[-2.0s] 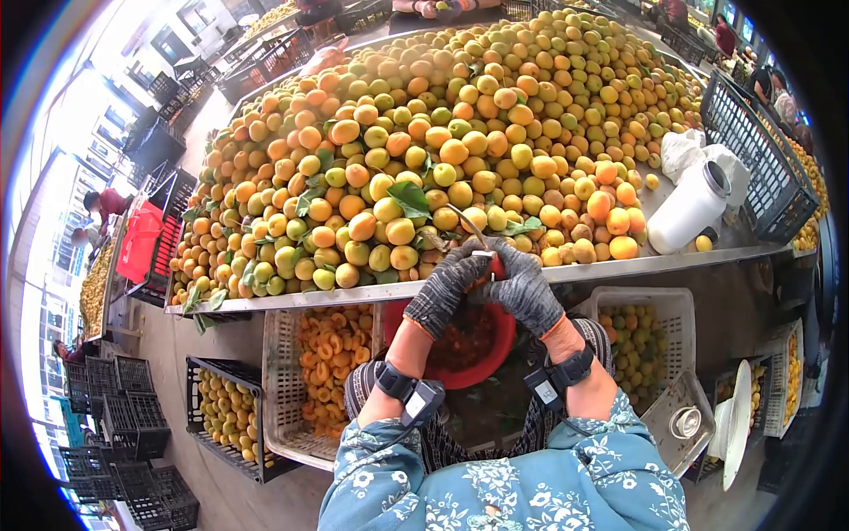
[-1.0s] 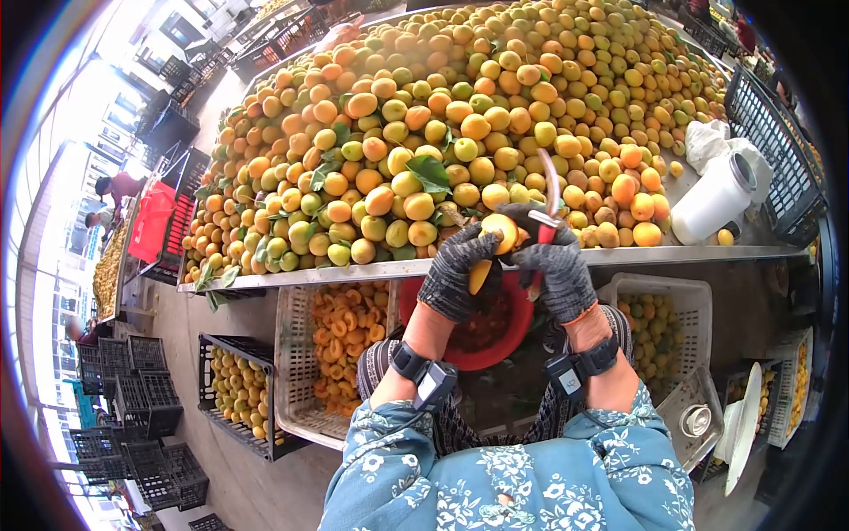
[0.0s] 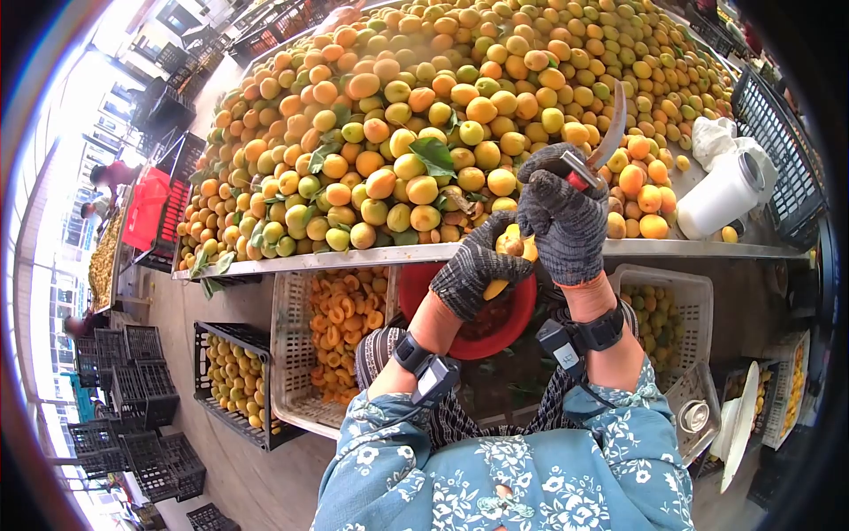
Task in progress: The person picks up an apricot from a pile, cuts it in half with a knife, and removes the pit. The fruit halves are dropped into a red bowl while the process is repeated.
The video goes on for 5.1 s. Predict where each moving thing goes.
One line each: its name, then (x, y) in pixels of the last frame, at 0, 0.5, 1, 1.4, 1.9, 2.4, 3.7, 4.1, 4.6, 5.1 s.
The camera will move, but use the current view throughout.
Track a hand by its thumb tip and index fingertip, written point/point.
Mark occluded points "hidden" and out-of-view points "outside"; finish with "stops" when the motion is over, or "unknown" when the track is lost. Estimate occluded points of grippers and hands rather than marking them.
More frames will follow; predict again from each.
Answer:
curved knife with red handle: (590, 165) (579, 168) (585, 176) (588, 182) (489, 216) (503, 223) (551, 192) (483, 209) (466, 220) (476, 223)
yellow-orange apricot: (512, 248) (509, 253) (520, 255) (519, 248) (467, 228) (330, 307) hidden hidden hidden hidden
yellow-orange apricot: hidden hidden hidden hidden hidden hidden (465, 148) (432, 187) (423, 195) (436, 190)
left hand: (533, 270)/(531, 224) (528, 274)/(525, 234) (539, 273)/(533, 247) (536, 261)/(526, 232) (488, 236)/(474, 214) (331, 282)/(315, 258) (494, 169)/(449, 129) (437, 199)/(426, 165) (427, 203)/(427, 175) (433, 194)/(443, 172)
right hand: (536, 177)/(530, 173) (533, 175)/(530, 179) (553, 182)/(549, 188) (570, 170)/(561, 181) (479, 236)/(491, 217) (484, 244)/(488, 237) (533, 210)/(528, 207) (486, 221)/(483, 233) (473, 234)/(467, 237) (478, 238)/(475, 227)

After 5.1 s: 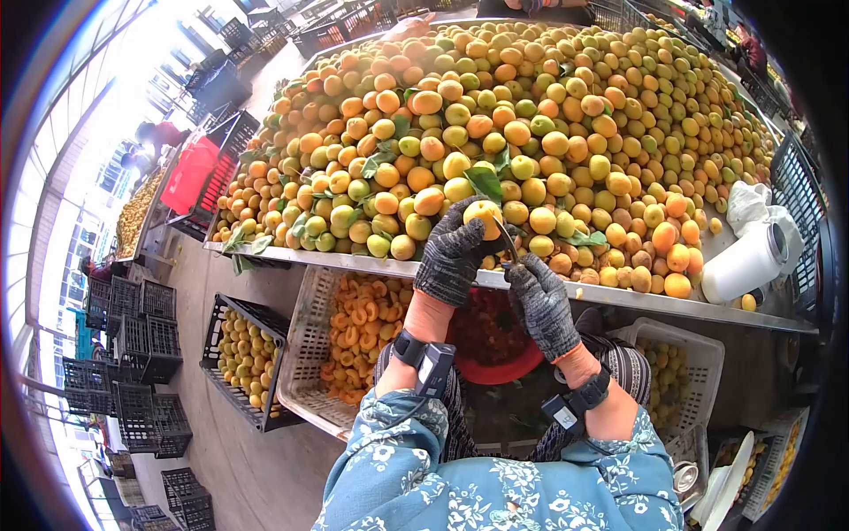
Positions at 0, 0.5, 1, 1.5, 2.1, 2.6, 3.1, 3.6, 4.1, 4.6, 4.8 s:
curved knife with red handle: (513, 256) (514, 254) (514, 257) (525, 250) (513, 252) (534, 264) (559, 234) (583, 232) (664, 224) (648, 234) (632, 236)
yellow-orange apricot: (483, 219) (494, 223) (490, 224) (515, 239) (508, 241) (465, 227) (527, 263) (532, 253) (546, 280) (564, 296) (560, 296)
left hand: (480, 223)/(491, 203) (484, 219)/(502, 218) (470, 212)/(489, 213) (507, 227)/(514, 218) (505, 220)/(513, 219) (454, 209)/(468, 211) (534, 246)/(544, 235) (536, 255)/(544, 228) (553, 284)/(563, 257) (574, 320)/(582, 279) (569, 320)/(576, 286)
right hand: (513, 270)/(512, 260) (510, 271)/(512, 252) (513, 278)/(514, 260) (525, 268)/(521, 260) (508, 270)/(513, 256) (529, 276)/(526, 282) (533, 266)/(530, 239) (552, 256)/(547, 228) (626, 227)/(619, 214) (611, 237)/(604, 227) (587, 243)/(583, 235)

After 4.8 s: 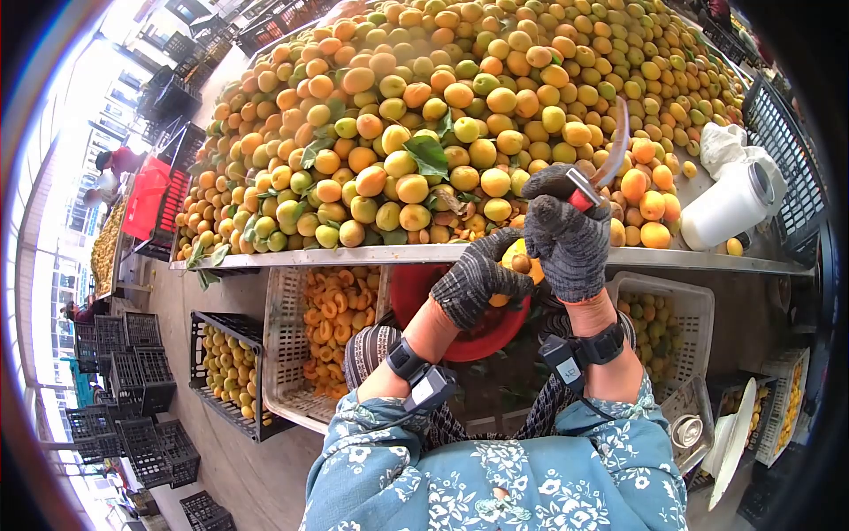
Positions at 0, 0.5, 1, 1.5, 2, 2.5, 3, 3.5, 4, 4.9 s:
curved knife with red handle: (590, 186) (579, 178) (587, 172) (510, 202) (544, 187) (533, 200) (507, 198) (472, 221) stops
yellow-orange apricot: (520, 263) (511, 256) (500, 247) (479, 238) (324, 294) hidden hidden hidden hidden hidden
oval orange apricot: (370, 181) (370, 181) (370, 181) (370, 181) (370, 181) (371, 178) (381, 177) (424, 194) (426, 201) (445, 216)
left hand: (533, 288)/(538, 249) (527, 279)/(523, 239) (514, 257)/(503, 233) (488, 247)/(480, 223) (338, 301)/(327, 269) (383, 193)/(360, 169) (380, 189)/(392, 160) (416, 205)/(432, 171) (411, 207)/(430, 178) (441, 205)/(455, 194)
right hand: (536, 200)/(532, 192) (548, 181)/(533, 183) (555, 177)/(549, 183) (491, 232)/(493, 220) (514, 207)/(509, 203) (507, 220)/(502, 216) (503, 207)/(500, 210) (476, 232)/(469, 232) stops

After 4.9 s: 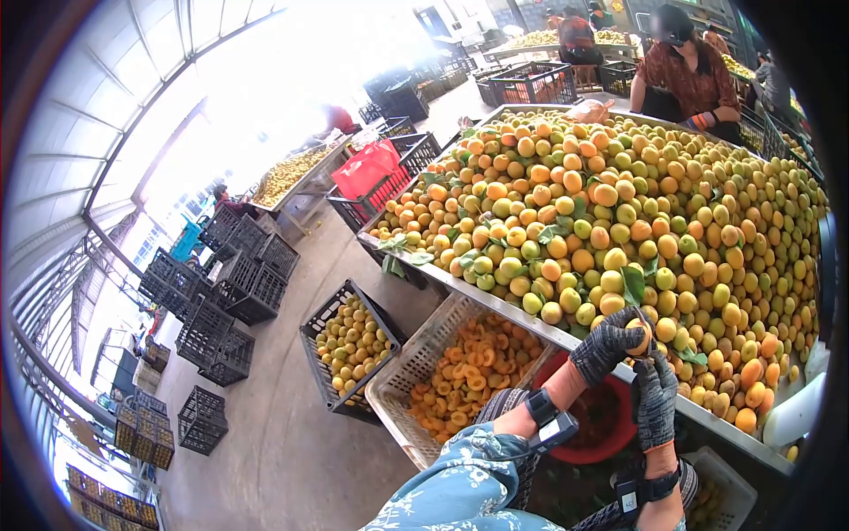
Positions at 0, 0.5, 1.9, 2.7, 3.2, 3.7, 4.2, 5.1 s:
curved knife with red handle: (650, 348) (655, 345) (651, 349) (641, 356) (639, 354) (667, 353) (698, 346) (653, 359)
oval orange apricot: (638, 337) (646, 331) (649, 341) (640, 336) (637, 338) (621, 315) (659, 345) (635, 356)
left hand: (642, 329)/(649, 325) (642, 319)/(654, 317) (647, 326)/(650, 330) (638, 316)/(642, 317) (631, 316)/(639, 325) (612, 298)/(625, 310) (634, 321)/(648, 338) (632, 316)/(640, 323)
right hand: (645, 358)/(638, 359) (651, 358)/(644, 357) (645, 362)/(648, 353) (635, 367)/(641, 362) (629, 365)/(640, 357) (653, 362)/(653, 361) (677, 358)/(677, 339) (647, 358)/(655, 347)

